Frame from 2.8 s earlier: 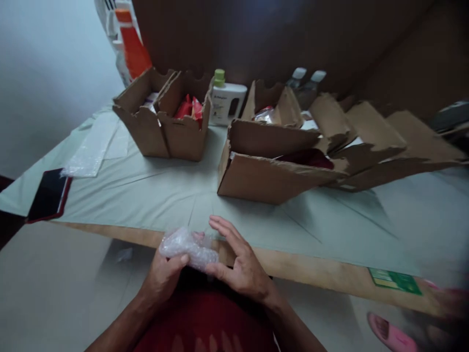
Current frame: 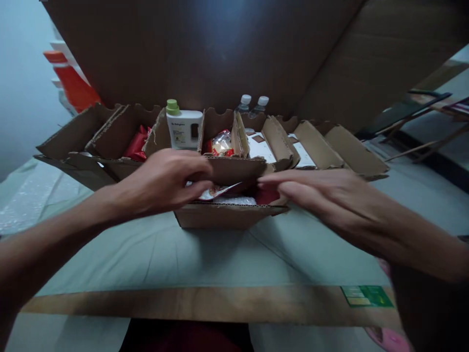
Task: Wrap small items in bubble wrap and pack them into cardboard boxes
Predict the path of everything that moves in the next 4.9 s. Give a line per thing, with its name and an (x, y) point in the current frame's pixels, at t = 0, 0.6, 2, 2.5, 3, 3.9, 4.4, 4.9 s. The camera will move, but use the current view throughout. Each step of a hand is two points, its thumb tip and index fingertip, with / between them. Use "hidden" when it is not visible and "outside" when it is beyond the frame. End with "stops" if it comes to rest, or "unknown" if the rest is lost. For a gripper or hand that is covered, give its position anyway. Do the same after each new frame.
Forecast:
cardboard box with white and maroon packets: (231, 196) (215, 211) (271, 239) (160, 244) (167, 226) (153, 184) (172, 153) (163, 146)
left hand: (204, 189)/(203, 189) (178, 243)/(168, 213) (182, 272)/(167, 212) (128, 238)/(130, 219) (161, 248)/(131, 220) (157, 245)/(159, 245) (183, 201)/(182, 187) (133, 250)/(139, 242)

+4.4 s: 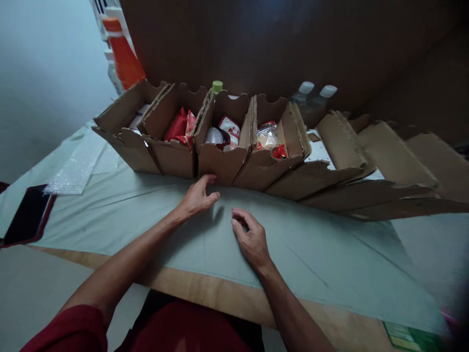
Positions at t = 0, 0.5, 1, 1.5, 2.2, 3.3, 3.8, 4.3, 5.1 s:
cardboard box with white and maroon packets: (226, 142) (220, 128) stops
cardboard box with red snack bags: (176, 132) (176, 132) (162, 199) (228, 246) (257, 191) stops
bubble wrap strip: (75, 166) (75, 166) (75, 166) (75, 166) (75, 166) (99, 205) (212, 254) (229, 252) (231, 254)
left hand: (218, 193)/(217, 178) (168, 233)/(173, 226) (135, 241)/(131, 226) (167, 265)/(168, 247) (191, 251)/(190, 219) (131, 226)/(135, 232) (178, 266)/(183, 263) (189, 241)/(197, 239) (169, 238)/(171, 236)
right hand: (234, 219)/(230, 213) (190, 165)/(185, 137) (208, 239)/(196, 234) (269, 314)/(271, 273) (266, 251)/(269, 235) (212, 274)/(215, 248) (263, 256)/(260, 236) (212, 262)/(203, 250) (284, 258)/(281, 245)

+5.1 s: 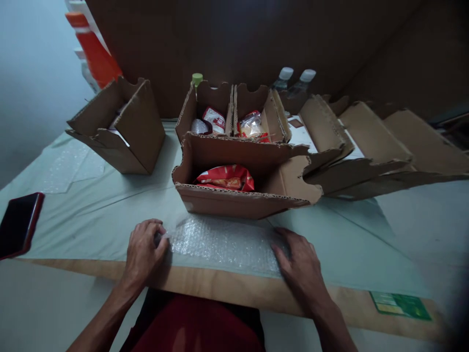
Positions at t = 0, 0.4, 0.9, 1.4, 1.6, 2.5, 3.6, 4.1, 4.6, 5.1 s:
bubble wrap strip: (224, 244) (189, 260) (155, 253) (156, 217) (162, 211) (154, 234) (150, 279) (182, 282) (333, 145) hidden
left hand: (162, 236)/(164, 233) (130, 222)/(128, 207) (144, 241)/(152, 215) (148, 231)/(150, 210) (151, 227)/(152, 206) (147, 267)/(151, 245) (156, 283)/(159, 257) (176, 292)/(190, 279) (189, 199)/(200, 176) (198, 194)/(209, 189)
right hand: (275, 242)/(273, 231) (249, 276)/(243, 258) (184, 294)/(178, 288) (186, 259)/(184, 234) (184, 253)/(169, 239) (174, 259)/(164, 253) (172, 282)/(178, 249) (196, 300)/(194, 251) (284, 237)/(276, 228) unknown

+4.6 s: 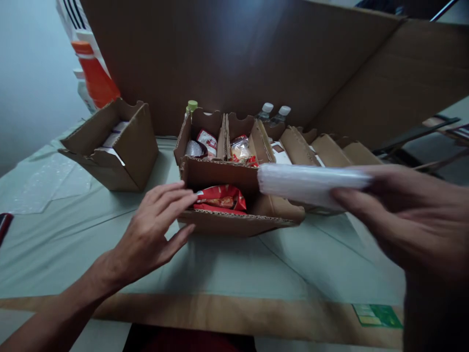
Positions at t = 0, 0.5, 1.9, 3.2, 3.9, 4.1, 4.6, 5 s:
cardboard box with red snack bags: (234, 200) (235, 199) (262, 222) (118, 201) (155, 155) (159, 149) (148, 138) (148, 138)
bubble wrap strip: (311, 184) hidden (166, 132) stops
cardboard box with white and purple packs: (114, 147) (114, 147) (114, 147) (114, 147) (114, 147) (114, 147) (114, 147) (91, 188)
left hand: (186, 223)/(199, 201) (194, 216)/(206, 212) (199, 262)/(181, 213) (145, 284)/(106, 255) (177, 209)/(153, 182) (183, 202)/(162, 176) (91, 163)/(93, 151) (92, 224)/(94, 230)

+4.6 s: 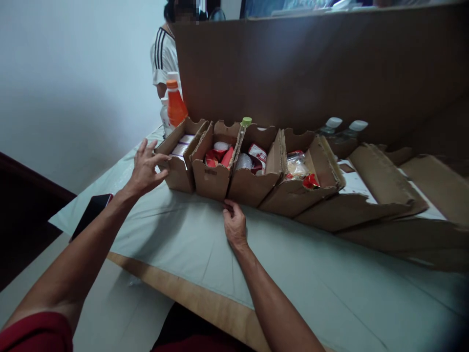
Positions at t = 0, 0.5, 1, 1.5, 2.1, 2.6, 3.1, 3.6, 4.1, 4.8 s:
cardboard box with white and purple packs: (181, 154) (171, 190) (188, 211) (186, 212) (250, 222) (239, 207) stops
smartphone in red case: (92, 213) (92, 213) (92, 213) (92, 213) (92, 213) (92, 213) (92, 213) (92, 213) (94, 209) (99, 241)
left hand: (166, 168)/(169, 159) (171, 215)/(172, 220) (216, 252)/(217, 236) (133, 194)/(155, 195) (187, 231)/(205, 223) (207, 193)/(197, 177) (201, 196)/(194, 186) (183, 209)/(185, 195) (105, 216)/(86, 208) (101, 251)/(89, 229)
right hand: (225, 209)/(223, 201) (226, 209)/(224, 201) (230, 203)/(228, 200) (234, 234)/(232, 223) (298, 243)/(287, 222) (296, 246)/(290, 235) (302, 254)/(296, 239) (278, 246)/(272, 235) (274, 261)/(274, 253) (248, 292)/(242, 278)

